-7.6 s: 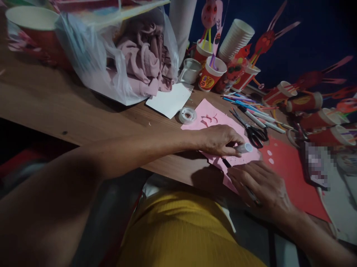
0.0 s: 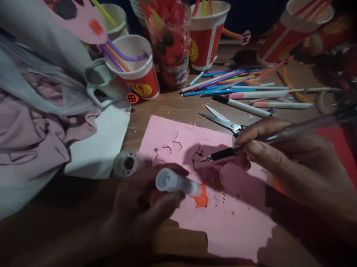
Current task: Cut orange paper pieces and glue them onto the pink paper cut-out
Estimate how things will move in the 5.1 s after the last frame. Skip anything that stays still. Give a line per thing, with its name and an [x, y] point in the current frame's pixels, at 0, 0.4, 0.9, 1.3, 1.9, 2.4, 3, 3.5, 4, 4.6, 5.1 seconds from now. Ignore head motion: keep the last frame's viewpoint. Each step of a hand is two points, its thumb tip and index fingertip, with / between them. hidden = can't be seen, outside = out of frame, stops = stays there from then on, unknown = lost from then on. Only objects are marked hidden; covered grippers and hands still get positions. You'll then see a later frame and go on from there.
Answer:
white glue stick: [177, 183] [169, 159] [147, 127] [130, 111] [173, 110] [190, 102] [182, 101] stops
black ballpoint pen: [276, 136] [264, 167] [267, 178] [259, 156] [273, 138] hidden hidden [268, 135] stops
left hand: [178, 191]/[183, 176] [166, 177]/[169, 166] [129, 145]/[120, 133] [107, 125]/[116, 105] [162, 124]/[177, 108] [193, 111]/[200, 93] [190, 142]/[196, 139] [191, 201]/[187, 192] [185, 192]/[185, 191] [184, 190]/[185, 193] [202, 212]/[194, 190]
right hand: [245, 146]/[238, 150] [245, 166]/[238, 154] [248, 169]/[240, 166] [243, 177]/[247, 151] [267, 135]/[252, 124] [273, 122]/[258, 114] [263, 135]/[247, 133] [232, 162]/[224, 160] [224, 180]/[216, 178] [205, 193]/[201, 190] [226, 193]/[223, 198]

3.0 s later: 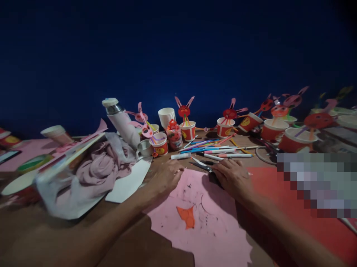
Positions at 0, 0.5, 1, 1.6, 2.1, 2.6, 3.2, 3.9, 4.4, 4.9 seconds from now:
orange paper piece: [186, 216] [186, 216] [186, 216] [185, 219] [188, 202] [190, 202] [171, 185] [167, 179] [166, 179] [172, 166]
black-handled scissors: [209, 169] [209, 169] [209, 169] [209, 169] [209, 169] [209, 169] [212, 171] [214, 172] [220, 169] [208, 176]
left hand: [180, 173]/[184, 174] [180, 212]/[179, 209] [177, 211]/[178, 211] [177, 210]/[178, 213] [180, 196]/[180, 195] [190, 210]/[188, 209] [172, 190]/[170, 188] [167, 183]/[165, 182] [165, 183]/[165, 183] [172, 170]/[174, 170]
right hand: [216, 168]/[211, 170] [204, 186]/[202, 188] [199, 196]/[197, 199] [190, 209]/[188, 210] [198, 201]/[197, 204] [200, 201]/[200, 205] [216, 171]/[216, 176] [221, 178]/[216, 170] [221, 173]/[216, 178] [205, 190]/[198, 187]

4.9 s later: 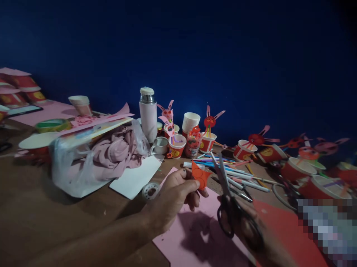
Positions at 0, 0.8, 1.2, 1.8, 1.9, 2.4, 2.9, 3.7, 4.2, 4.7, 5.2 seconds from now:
orange paper piece: [200, 177] [213, 167] [216, 176] [214, 177] stops
left hand: [201, 182]/[202, 182] [216, 173]/[212, 174] [220, 183]/[218, 183] [219, 186]/[218, 185] [219, 186]/[218, 185] [220, 185]/[219, 185] [219, 184]/[218, 185] [218, 186]/[218, 185] [218, 186]/[216, 185] [219, 189]/[219, 188] [216, 188]/[216, 188]
right hand: [233, 218]/[217, 208] [235, 233]/[219, 203] [234, 231]/[218, 204] [236, 233]/[216, 206] [238, 235]/[217, 207] [237, 234]/[218, 213] [238, 235]/[220, 215] [239, 236]/[221, 216] [243, 240]/[222, 219] [244, 240]/[221, 222] [239, 237]/[222, 220]

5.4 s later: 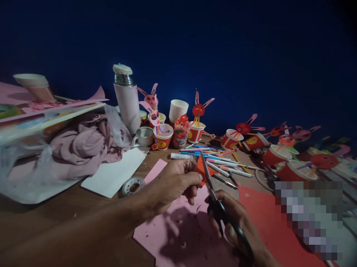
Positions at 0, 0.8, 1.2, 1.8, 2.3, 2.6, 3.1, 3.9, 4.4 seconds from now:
left hand: [205, 179]/[204, 180] [204, 182]/[203, 188] [203, 183]/[203, 186] [202, 185]/[201, 187] [200, 186]/[201, 188] [201, 185]/[202, 186] [206, 177]/[205, 183] [200, 183]/[200, 186] [199, 183]/[202, 182]

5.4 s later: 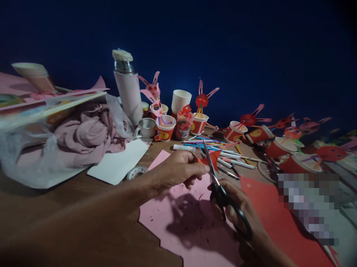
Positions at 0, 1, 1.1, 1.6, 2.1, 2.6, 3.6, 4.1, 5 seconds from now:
orange paper piece: [211, 161] [211, 165] [211, 165] [213, 162] [215, 162] [211, 165] [209, 169] stops
left hand: [210, 169]/[206, 172] [201, 172]/[201, 172] [201, 171]/[203, 171] [206, 169]/[205, 170] [204, 167]/[204, 169] [200, 169]/[201, 170] [198, 168]/[198, 170] [198, 168]/[199, 171] [200, 170]/[201, 172]
right hand: [226, 208]/[211, 194] [224, 213]/[210, 198] [224, 213]/[210, 198] [224, 210]/[211, 194] [225, 209]/[211, 193] [222, 212]/[209, 197] [222, 215]/[210, 200] [220, 214]/[210, 198] [221, 212]/[209, 198]

